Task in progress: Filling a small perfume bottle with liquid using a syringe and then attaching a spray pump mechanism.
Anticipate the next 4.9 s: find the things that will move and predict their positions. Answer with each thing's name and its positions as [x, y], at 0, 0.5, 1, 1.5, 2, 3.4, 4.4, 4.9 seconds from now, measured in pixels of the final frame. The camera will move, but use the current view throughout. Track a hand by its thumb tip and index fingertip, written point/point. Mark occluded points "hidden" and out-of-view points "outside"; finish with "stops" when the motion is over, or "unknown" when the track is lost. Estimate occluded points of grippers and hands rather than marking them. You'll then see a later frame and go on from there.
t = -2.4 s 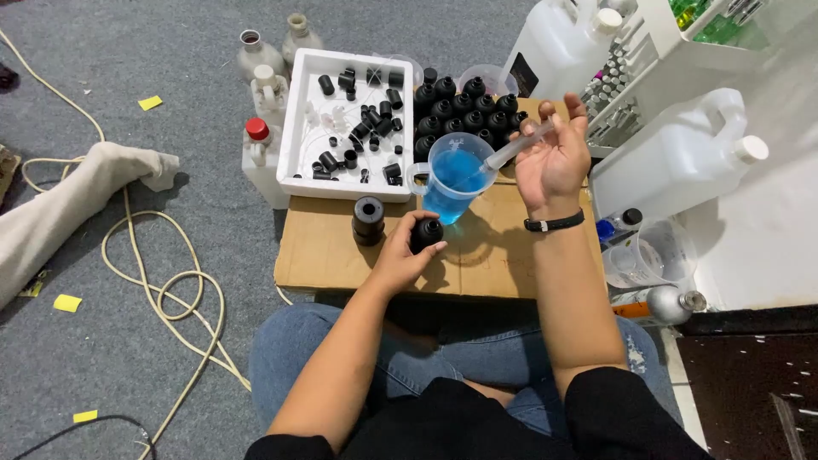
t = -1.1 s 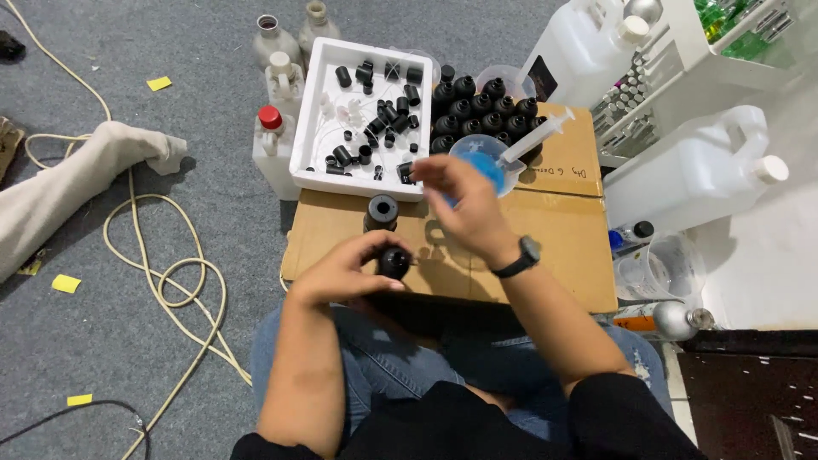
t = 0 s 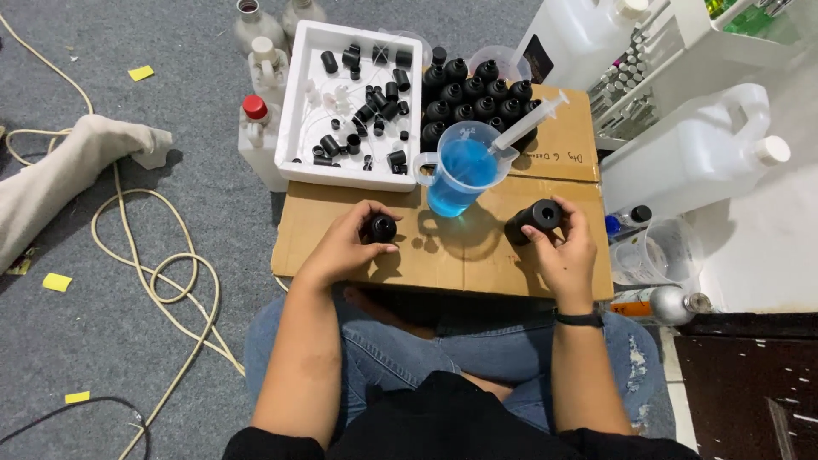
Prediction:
small black perfume bottle: [378, 230] [379, 227] [363, 220] [365, 219] [370, 223] [370, 223] [370, 223] [362, 221]
white spray pump with dip tube: hidden hidden hidden hidden hidden hidden [405, 179] [451, 193]
left hand: [396, 255]/[391, 215] [396, 251]/[390, 213] [381, 240]/[378, 204] [380, 240]/[376, 196] [352, 186]/[343, 172] [333, 164]/[325, 146] [386, 170]/[378, 164] [381, 234]/[364, 200]
right hand: [527, 228]/[558, 200] [527, 225]/[568, 194] [417, 160]/[411, 158] [388, 156]/[390, 159] [389, 147]/[389, 157] [390, 130]/[391, 138] [411, 182]/[415, 173] [443, 201]/[445, 175]

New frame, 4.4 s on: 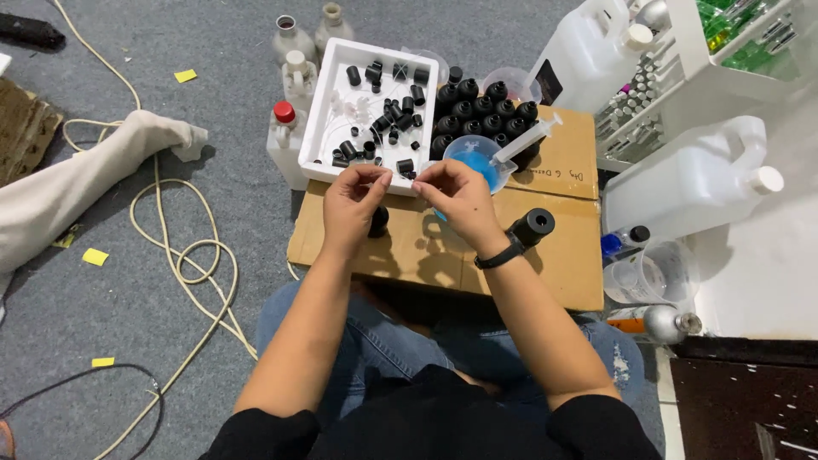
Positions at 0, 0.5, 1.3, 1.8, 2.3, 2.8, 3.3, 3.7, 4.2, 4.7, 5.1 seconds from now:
small black perfume bottle: [378, 222] [370, 219] [412, 200] [417, 206] [424, 217] [425, 226] [427, 226] [430, 222] [437, 225] [445, 228] [452, 227]
white spray pump with dip tube: [409, 181] [448, 196] [482, 183] [459, 193] [440, 200] [438, 204] [437, 207] [437, 209] [449, 218] [456, 217] [462, 217]
left hand: [393, 173]/[386, 167] [387, 231]/[373, 199] [429, 215]/[418, 172] [433, 223]/[426, 179] [441, 234]/[435, 191] [440, 240]/[434, 197] [442, 241]/[437, 199] [445, 242]/[425, 198] [434, 247]/[435, 205] [336, 164]/[338, 161] [335, 152]/[341, 142]
right hand: [414, 185]/[418, 177] [441, 203]/[444, 179] [488, 192]/[494, 174] [467, 193]/[458, 187] [453, 195]/[440, 199] [447, 206]/[438, 214] [452, 202]/[435, 213] [432, 239]/[445, 199] [434, 231]/[442, 203] [442, 231]/[453, 210] [448, 231]/[458, 211]

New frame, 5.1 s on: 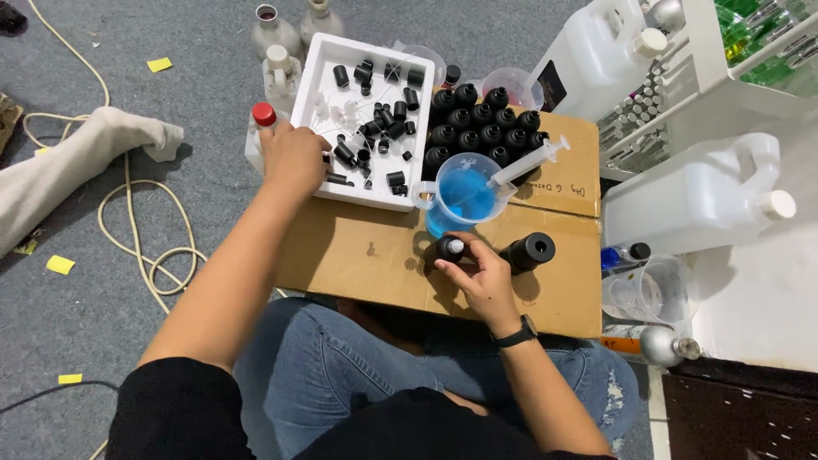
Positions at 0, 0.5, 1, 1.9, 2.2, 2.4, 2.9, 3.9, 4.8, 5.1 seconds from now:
small black perfume bottle: [445, 253] [441, 254] [439, 255] [437, 259] [438, 265] [439, 270] [440, 266] [440, 257] [442, 282] [443, 284]
black cylindrical pressing tool: [528, 253] [528, 253] [528, 253] [528, 253] [528, 253] [528, 253] [528, 253] [527, 261] [547, 265] [541, 272]
white spray pump with dip tube: [456, 245] [453, 246] [447, 237] [439, 234] [443, 238] [446, 239] [452, 236] [461, 229] hidden hidden
small black pump collar: hidden [360, 162] [409, 213] [437, 240] [441, 244] [444, 244] [452, 244] [457, 234] [478, 268] hidden
left hand: [319, 165]/[325, 154] [361, 172]/[365, 148] [408, 216]/[413, 197] [440, 247]/[436, 226] [445, 248]/[442, 227] [447, 250]/[445, 230] [455, 256]/[453, 215] [429, 262]/[442, 242] [442, 282]/[451, 267] [445, 284]/[453, 268]
right hand: [440, 261]/[451, 237] [436, 264]/[449, 239] [431, 258]/[441, 225] [426, 266]/[437, 233] [430, 270]/[441, 233] [433, 272]/[442, 233] [435, 272]/[447, 231] [509, 274]/[521, 229] [573, 262]/[578, 223] [565, 270]/[568, 227]

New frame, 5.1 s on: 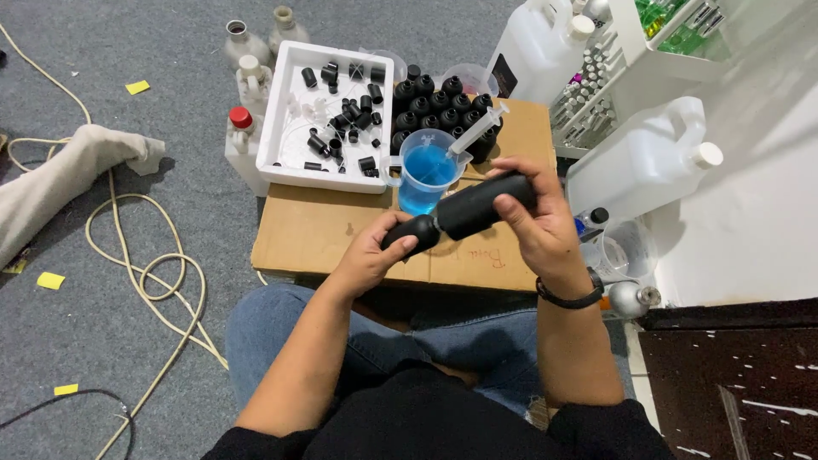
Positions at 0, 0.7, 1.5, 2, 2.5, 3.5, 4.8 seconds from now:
small black perfume bottle: [410, 238] [410, 232] [407, 231] [408, 232] [405, 230] [402, 227] [399, 224]
left hand: [411, 236]/[418, 224] [431, 237]/[415, 226] [428, 239]/[406, 225] [430, 242]/[407, 224] [429, 242]/[401, 222] [425, 243]/[401, 220] [423, 238]/[399, 214]
right hand: [501, 196]/[501, 161] [486, 182]/[506, 172] [479, 178]/[496, 168] [481, 178]/[501, 172] [478, 178]/[496, 175] [474, 241]/[478, 193] [462, 229]/[486, 192]

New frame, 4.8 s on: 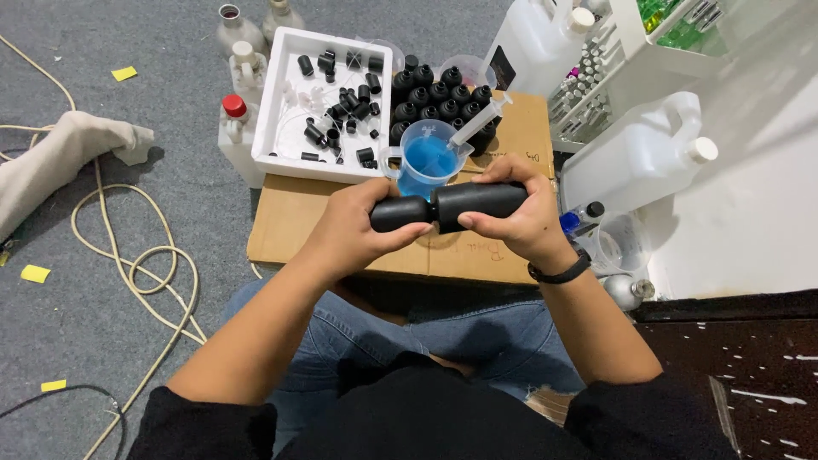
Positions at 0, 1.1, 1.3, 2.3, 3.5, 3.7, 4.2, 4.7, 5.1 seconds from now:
small black perfume bottle: [400, 215] [416, 225] [419, 226] [419, 226] [408, 254] [411, 239] [411, 237] [416, 234] [419, 224]
black cylindrical pressing tool: [481, 206] [501, 209] [502, 212] [500, 214] [488, 247] [497, 233] [497, 237] [500, 231] [518, 217]
left hand: [425, 229]/[400, 205] [429, 227]/[428, 227] [437, 238]/[430, 228] [437, 252]/[435, 199] [428, 281]/[432, 235] [430, 271]/[430, 221] [432, 245]/[426, 230] [438, 254]/[426, 224] [440, 248]/[431, 207]
right hand: [463, 220]/[488, 183] [483, 227]/[506, 183] [487, 228]/[502, 189] [478, 224]/[495, 187] [468, 255]/[486, 219] [477, 247]/[498, 209] [473, 251]/[497, 216] [476, 244]/[500, 211] [491, 236]/[508, 194]

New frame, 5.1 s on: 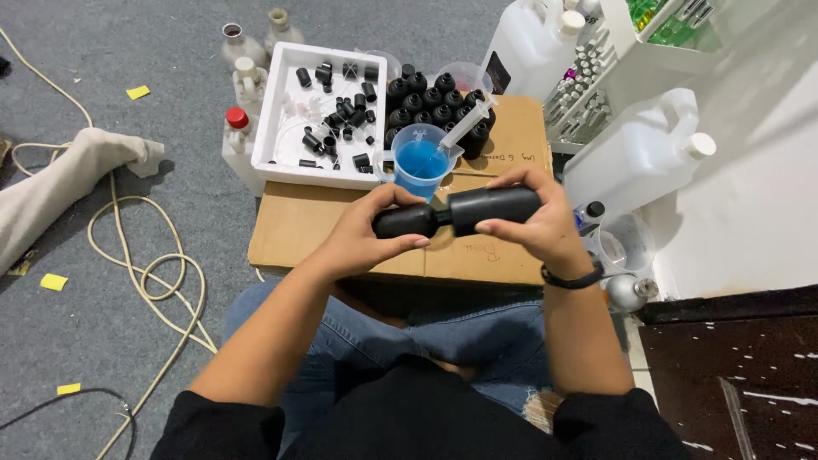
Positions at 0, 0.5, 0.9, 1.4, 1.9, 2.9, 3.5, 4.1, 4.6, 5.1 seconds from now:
small black perfume bottle: [405, 221] [414, 222] [411, 229] [409, 221] [428, 218] [439, 226] [445, 228] [475, 210] [451, 220] [437, 216]
black cylindrical pressing tool: [493, 210] [468, 229] [473, 218] [481, 213] stops
white spray pump with dip tube: hidden [442, 208] [420, 191] [413, 186] [437, 192] [436, 197] [451, 188] [498, 188] [472, 185] [445, 185]
small black pump collar: [444, 217] [438, 212] [419, 197] [411, 192] [436, 198] [436, 203] [449, 196] [491, 193] [467, 191] [444, 190]
left hand: [425, 245]/[417, 205] [432, 226]/[430, 203] [406, 199]/[428, 203] [391, 194]/[410, 200] [399, 200]/[417, 191] [445, 215]/[445, 179] [401, 194]/[409, 191] [475, 275]/[464, 210] [337, 162]/[348, 150] [297, 139]/[310, 128]
right hand: [476, 231]/[492, 190] [467, 246]/[466, 212] [457, 229]/[472, 191] [403, 232]/[417, 187] [419, 214]/[422, 183] [413, 247]/[443, 186] [433, 241]/[442, 184] [512, 197]/[466, 190] [465, 202]/[457, 193] [467, 200]/[434, 192]

